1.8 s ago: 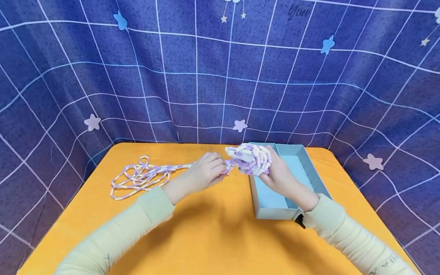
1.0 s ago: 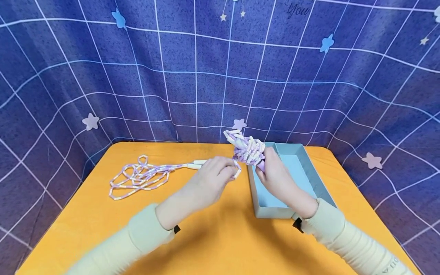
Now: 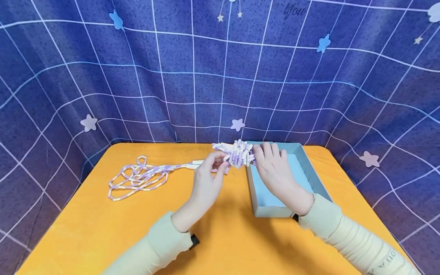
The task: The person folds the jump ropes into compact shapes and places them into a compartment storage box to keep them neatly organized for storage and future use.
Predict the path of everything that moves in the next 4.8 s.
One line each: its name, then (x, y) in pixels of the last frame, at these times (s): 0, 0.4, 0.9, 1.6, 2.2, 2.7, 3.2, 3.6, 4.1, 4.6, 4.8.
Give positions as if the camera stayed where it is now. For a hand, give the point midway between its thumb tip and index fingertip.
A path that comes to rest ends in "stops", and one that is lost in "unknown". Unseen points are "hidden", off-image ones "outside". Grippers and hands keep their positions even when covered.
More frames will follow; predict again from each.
purple and white beaded jump rope: (240, 154) (240, 152) (240, 154) (239, 155) (239, 155) (240, 153) (240, 156) (240, 161) (242, 164) (248, 166) (250, 165)
left hand: (223, 160) (226, 159) (224, 162) (222, 161) (216, 156) (223, 164) (222, 166) (225, 170) (226, 174) (230, 175) (231, 174)
right hand: (254, 151) (254, 149) (253, 151) (251, 152) (253, 151) (253, 150) (253, 152) (254, 154) (253, 160) (259, 168) (263, 166)

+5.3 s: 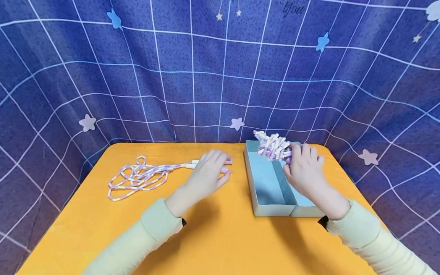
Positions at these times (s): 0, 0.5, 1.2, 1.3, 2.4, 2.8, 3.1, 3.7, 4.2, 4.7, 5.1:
purple and white beaded jump rope: (276, 147) (292, 149) (295, 160) (295, 162) (291, 164) (293, 166) (296, 170) stops
purple and white beaded jump rope: (149, 175) (149, 175) (149, 175) (149, 175) (152, 172) (153, 173) (162, 173) (194, 177) (199, 175) (236, 168) (237, 168)
left hand: (226, 166) (220, 166) (211, 169) (211, 168) (210, 165) (211, 164) (216, 159) (234, 159) (230, 164) (225, 169) (228, 169)
right hand: (285, 155) (302, 162) (300, 173) (300, 173) (296, 172) (277, 161) (253, 161) (243, 158) (249, 160) (248, 159) (242, 159)

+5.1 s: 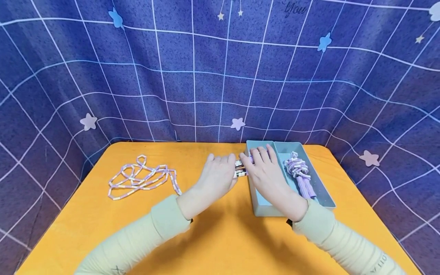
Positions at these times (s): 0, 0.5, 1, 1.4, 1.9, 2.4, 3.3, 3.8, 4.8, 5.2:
purple and white beaded jump rope: (239, 169) (239, 168) (239, 166) (236, 161) (228, 151) (226, 150) (236, 167) (232, 164) (226, 168) (228, 168)
left hand: (228, 169) (229, 169) (228, 164) (225, 161) (209, 165) (200, 177) (204, 184) (221, 167) (229, 142) (223, 146)
right hand: (242, 159) (242, 159) (245, 155) (251, 152) (266, 141) (281, 131) (279, 139) (261, 149) (242, 158) (249, 157)

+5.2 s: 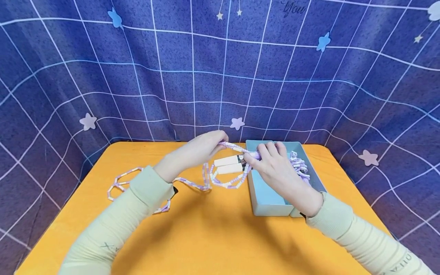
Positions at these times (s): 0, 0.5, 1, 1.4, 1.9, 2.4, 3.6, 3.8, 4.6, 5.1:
purple and white beaded jump rope: (227, 167) (228, 164) (234, 157) (240, 151) (243, 149) (245, 150) (227, 173) (226, 176) (229, 176) (231, 173)
left hand: (222, 145) (214, 146) (210, 162) (211, 180) (223, 192) (226, 181) (223, 129) (221, 129) (209, 134) (205, 140)
right hand: (248, 157) (252, 153) (259, 146) (265, 141) (265, 139) (264, 144) (245, 163) (244, 164) (247, 165) (251, 163)

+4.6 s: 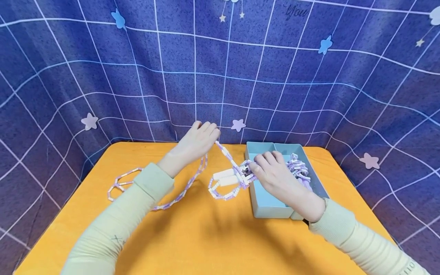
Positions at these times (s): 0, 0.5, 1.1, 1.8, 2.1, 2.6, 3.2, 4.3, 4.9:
purple and white beaded jump rope: (230, 177) (232, 174) (236, 168) (245, 150) (245, 140) (248, 138) (247, 145) (228, 177) (225, 182)
left hand: (210, 135) (206, 141) (207, 151) (211, 168) (216, 176) (225, 187) (231, 178) (229, 143) (223, 150)
right hand: (249, 166) (252, 165) (259, 161) (262, 152) (264, 145) (267, 139) (264, 143) (243, 167) (240, 170)

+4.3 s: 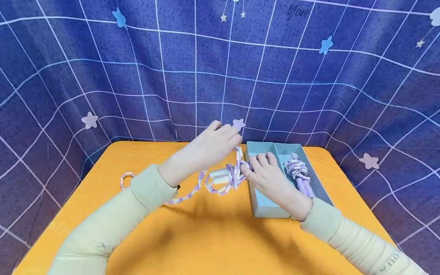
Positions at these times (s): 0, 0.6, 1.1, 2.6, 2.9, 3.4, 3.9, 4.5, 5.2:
purple and white beaded jump rope: (228, 176) (226, 182) (226, 182) (246, 159) (249, 152) (250, 148) (248, 147) (244, 153) (235, 170)
left hand: (230, 143) (224, 149) (226, 152) (204, 173) (205, 180) (210, 189) (220, 196) (231, 181) (233, 142)
right hand: (243, 166) (241, 169) (237, 168) (264, 149) (268, 145) (268, 142) (265, 142) (259, 148) (248, 161)

